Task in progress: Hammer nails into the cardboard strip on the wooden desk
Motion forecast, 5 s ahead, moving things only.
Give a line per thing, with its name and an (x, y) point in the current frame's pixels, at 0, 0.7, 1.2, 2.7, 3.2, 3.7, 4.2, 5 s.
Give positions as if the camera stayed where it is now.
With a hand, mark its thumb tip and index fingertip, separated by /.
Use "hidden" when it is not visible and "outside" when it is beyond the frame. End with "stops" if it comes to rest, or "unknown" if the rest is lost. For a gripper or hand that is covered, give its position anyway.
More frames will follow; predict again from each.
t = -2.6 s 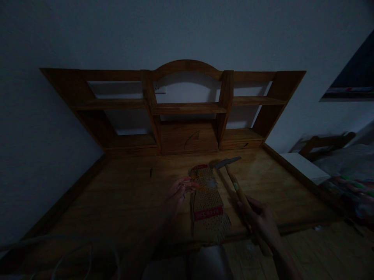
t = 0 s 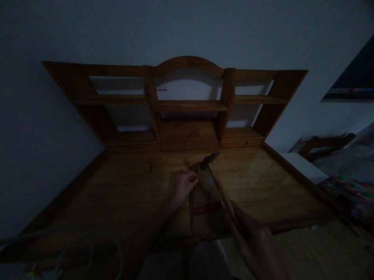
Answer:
wooden-handled hammer: (224, 195) (219, 201) (218, 201) (222, 195) (217, 196) (216, 197) (227, 195) (223, 197)
right hand: (230, 218)/(226, 202) (227, 224)/(218, 209) (226, 224)/(219, 209) (229, 214)/(224, 197) (224, 214)/(217, 200) (222, 215)/(217, 201) (231, 213)/(230, 197) (230, 217)/(228, 202)

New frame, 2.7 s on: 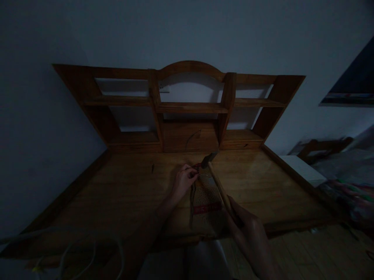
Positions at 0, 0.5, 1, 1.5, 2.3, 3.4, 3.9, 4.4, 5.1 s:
wooden-handled hammer: (223, 194) (218, 195) (216, 196) (228, 195) (224, 197) (245, 198) stops
small metal nail: hidden hidden hidden hidden hidden hidden hidden (160, 160) (201, 178)
right hand: (229, 213)/(224, 196) (225, 212)/(218, 199) (223, 213)/(217, 200) (232, 212)/(230, 196) (230, 216)/(228, 202) (246, 207)/(242, 198) stops

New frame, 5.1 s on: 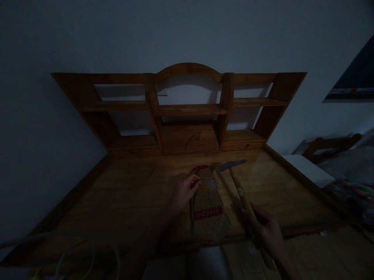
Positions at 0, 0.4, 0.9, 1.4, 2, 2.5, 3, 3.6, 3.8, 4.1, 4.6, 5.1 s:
wooden-handled hammer: (245, 200) (245, 200) (244, 204) (228, 204) (226, 206) (225, 207) (236, 206) (239, 205) (231, 201) (224, 200) (223, 200) (227, 200)
right hand: (246, 211)/(242, 203) (244, 211)/(242, 203) (243, 213)/(240, 202) (238, 230)/(233, 211) (236, 233)/(231, 213) (237, 232)/(229, 214) (245, 232)/(241, 214) (246, 224)/(243, 209) (237, 219)/(233, 205) (230, 216)/(226, 203) (230, 221)/(225, 204) (234, 221)/(231, 204)

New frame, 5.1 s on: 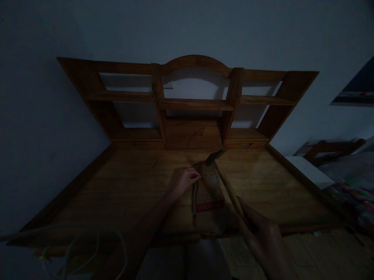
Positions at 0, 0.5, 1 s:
wooden-handled hammer: (231, 194) (237, 197) (223, 202)
right hand: (238, 215)/(234, 199) (244, 219)/(241, 203) (232, 226)/(225, 210)

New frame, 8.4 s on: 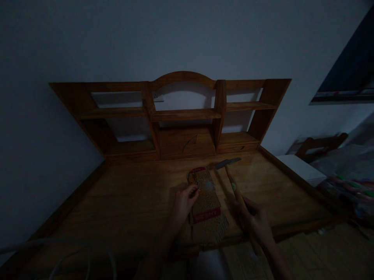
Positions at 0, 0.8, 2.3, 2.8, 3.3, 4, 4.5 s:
wooden-handled hammer: (239, 197) (236, 205) (224, 211) (224, 211) (222, 212) (222, 215) (230, 209)
left hand: (198, 191)/(200, 191) (197, 192)/(200, 191) (198, 193)/(201, 194) (197, 194)/(199, 195) (196, 195)/(197, 198) (197, 195)/(197, 198) (191, 190)/(194, 190)
right hand: (238, 202)/(235, 196) (237, 219)/(234, 205) (236, 236)/(228, 219) (234, 236)/(227, 217) (236, 242)/(227, 221) (235, 241)/(227, 222) (242, 233)/(236, 214)

